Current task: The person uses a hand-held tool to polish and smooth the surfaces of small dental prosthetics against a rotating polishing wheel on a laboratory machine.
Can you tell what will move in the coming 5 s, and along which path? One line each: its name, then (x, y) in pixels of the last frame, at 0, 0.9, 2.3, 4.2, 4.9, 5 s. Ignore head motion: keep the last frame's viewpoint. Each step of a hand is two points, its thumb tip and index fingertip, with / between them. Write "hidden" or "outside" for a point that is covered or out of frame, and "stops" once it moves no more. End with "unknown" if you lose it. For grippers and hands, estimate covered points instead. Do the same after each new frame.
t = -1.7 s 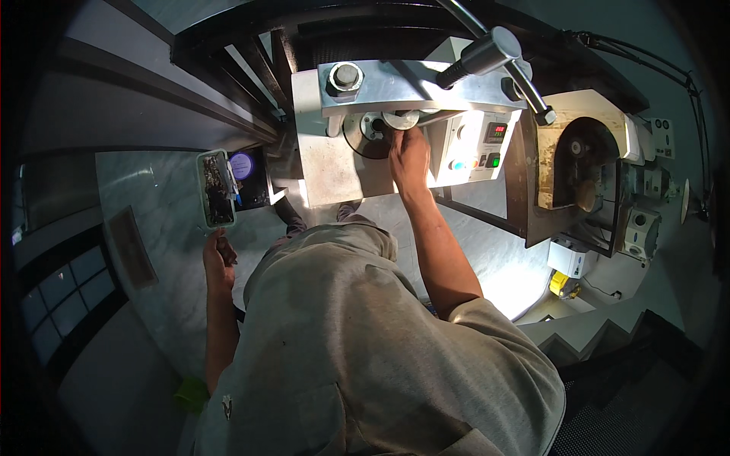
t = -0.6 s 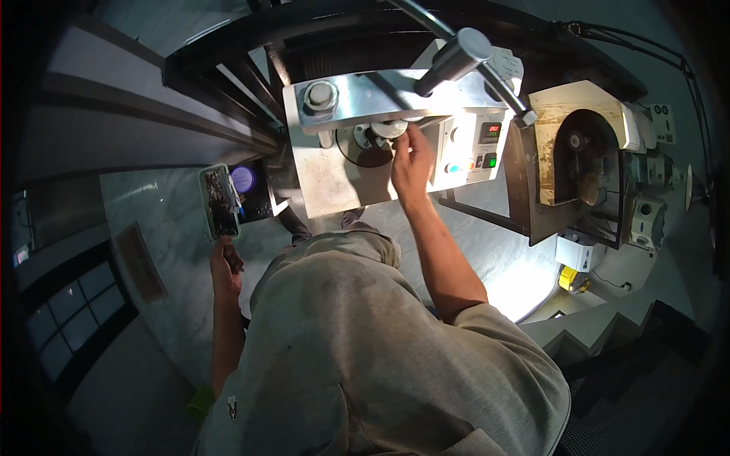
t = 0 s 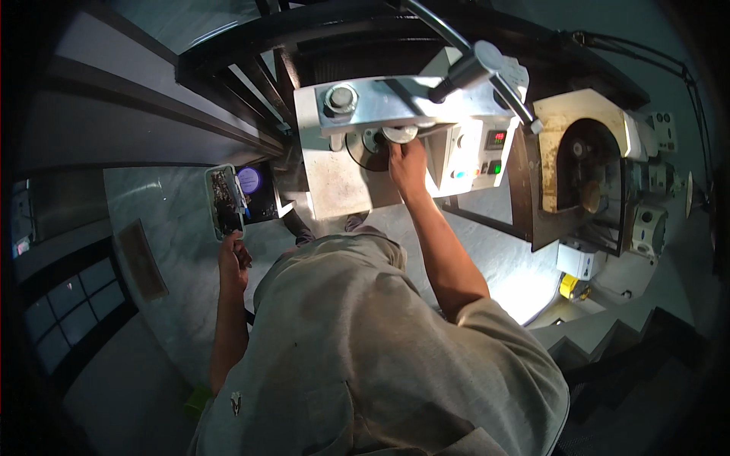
flat dark metal spatula: hidden hidden (403, 144) (313, 137) (276, 186) (278, 186)
slim knife with shiny blade: (228, 231) (220, 241) (215, 232) (227, 197) (249, 204) (251, 204)
left hand: (235, 228)/(231, 243) (229, 239)/(231, 246) (228, 230)/(230, 236) (234, 224)/(246, 221) (244, 228)/(254, 233) (246, 229)/(256, 233)
right hand: (394, 134)/(392, 128) (394, 132)/(395, 125) (424, 135)/(420, 127) (317, 150)/(308, 151) (296, 195)/(291, 180) (295, 197)/(288, 182)

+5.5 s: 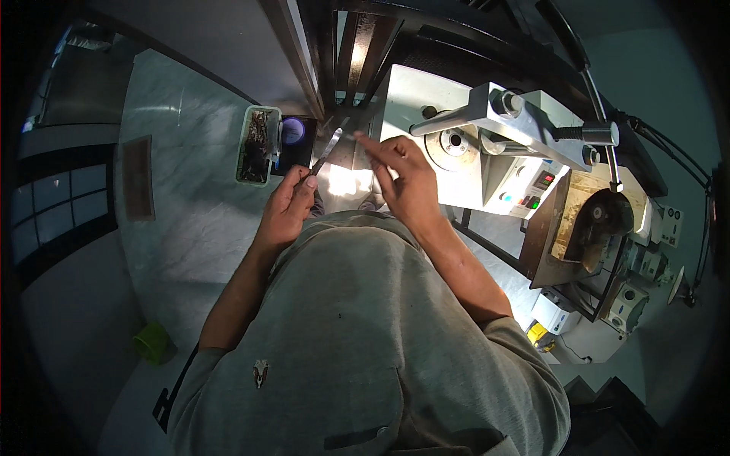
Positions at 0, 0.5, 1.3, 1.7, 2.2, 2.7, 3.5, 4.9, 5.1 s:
flat dark metal spatula: (357, 139) (360, 141) (359, 138) (369, 133) (369, 135) (373, 134) (383, 145) (471, 149) (471, 150)
slim knife with shiny blade: (323, 155) (328, 152) (323, 158) (320, 157) (322, 159) (327, 151) (372, 174) (280, 180) (278, 181)
left hand: (313, 178)/(317, 183) (312, 172)/(316, 186) (316, 174)/(313, 169) (314, 175)/(309, 166) (317, 173)/(314, 171) (312, 170)/(321, 180) (362, 144)/(385, 149) (284, 182)/(290, 181) (285, 186)/(291, 184)
right hand: (376, 161)/(363, 136) (380, 153)/(369, 132) (380, 156)/(372, 135) (385, 154)/(379, 132) (384, 149)/(376, 133) (386, 146)/(381, 132) (386, 187)/(380, 154) (476, 152)/(478, 148) (460, 142)/(461, 134)

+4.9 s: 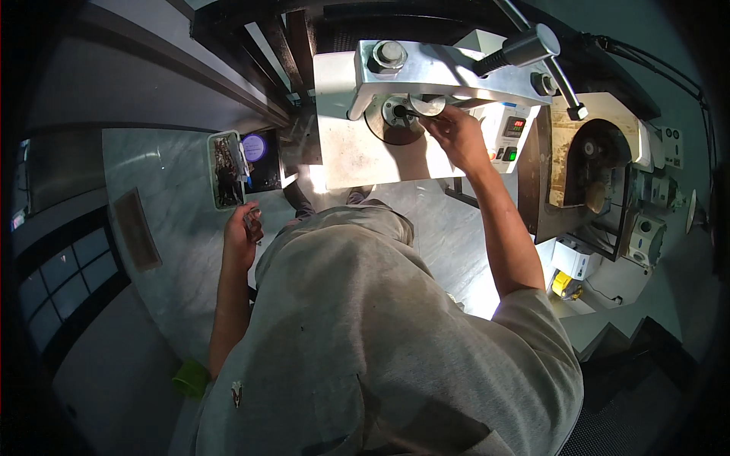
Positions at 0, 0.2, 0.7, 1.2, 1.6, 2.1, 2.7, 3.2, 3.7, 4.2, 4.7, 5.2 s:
flat dark metal spatula: (420, 116) (421, 117) (423, 117) (425, 118) (423, 118) (420, 118) (418, 118) hidden hidden hidden hidden (441, 135)
right hand: (426, 118)/(428, 112) (407, 112)/(407, 103) (437, 108)/(434, 112) (442, 114)/(440, 112) (399, 116)/(398, 109) (409, 107)/(412, 104) (439, 114)/(437, 116) (412, 107)/(411, 106) (415, 111)/(418, 109) (411, 124)/(417, 119) (422, 111)/(420, 110) (492, 151)/(470, 146)

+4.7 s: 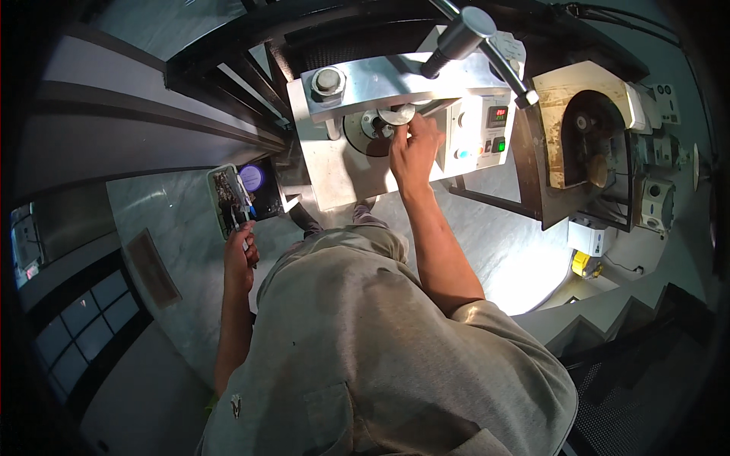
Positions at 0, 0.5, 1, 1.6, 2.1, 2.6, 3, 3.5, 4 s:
flat dark metal spatula: hidden (420, 138) (470, 151) (459, 148) (460, 152) (462, 156) (424, 149) (406, 139) (276, 176)
slim knife with shiny blade: (238, 227) (239, 225) (181, 147) hidden hidden hidden hidden hidden (304, 211)
press screw with T-bar handle: (470, 30) (470, 30) (470, 30) (420, 10) (466, 28) (455, 22) (453, 22) (471, 33) (471, 33)
left hand: (246, 225)/(252, 223) (244, 222)/(252, 219) (215, 142)/(211, 150) outside (410, 10)/outside (574, 59)/(575, 8) outside (172, 148)/(173, 162) (292, 186)/(305, 179)
right hand: (399, 118)/(398, 118) (477, 145)/(454, 145) (478, 156)/(485, 164) (469, 154)/(474, 162) (483, 139)/(472, 140) (482, 161)/(475, 161) (477, 156)/(462, 155) (435, 139)/(429, 135) (304, 208)/(296, 204)

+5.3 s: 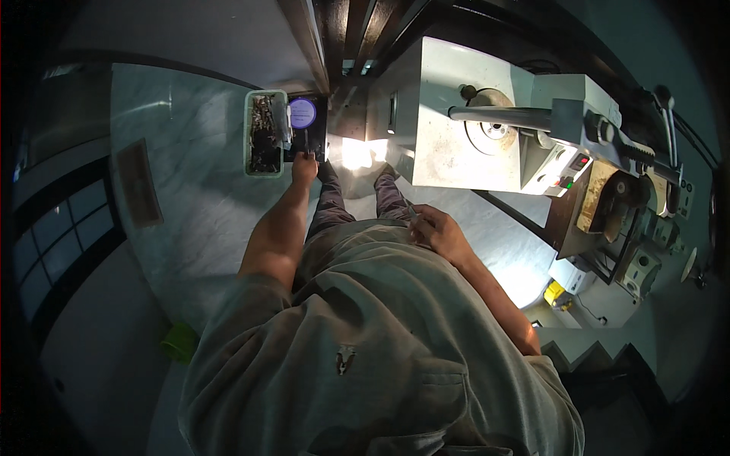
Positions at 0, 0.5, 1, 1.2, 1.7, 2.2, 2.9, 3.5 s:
flat dark metal spatula: (306, 141) (313, 156) stops
slim knife with shiny blade: (411, 207) (424, 240) (437, 248) (437, 246) (506, 152) (504, 130) (494, 130) (489, 128)
black rag: (266, 154) (264, 147) (251, 183) (257, 180) (343, 227) (366, 246) (358, 243) (350, 243)
small brown cylindrical plug: hidden hidden hidden hidden (495, 117) (490, 112) (465, 120) (465, 120)
left hand: (318, 148)/(313, 156) (267, 141)/(256, 140) (254, 177)/(251, 178) (242, 166)/(250, 165) (335, 219)/(334, 214) (342, 234)/(344, 222) (346, 241)/(331, 230) (343, 243)/(327, 233)
right hand: (418, 219)/(412, 210) (430, 250)/(423, 246) (441, 256)/(434, 252) (441, 253)/(435, 247) (508, 168)/(511, 153) (506, 142)/(507, 126) (497, 149)/(499, 130) (494, 151)/(496, 129)

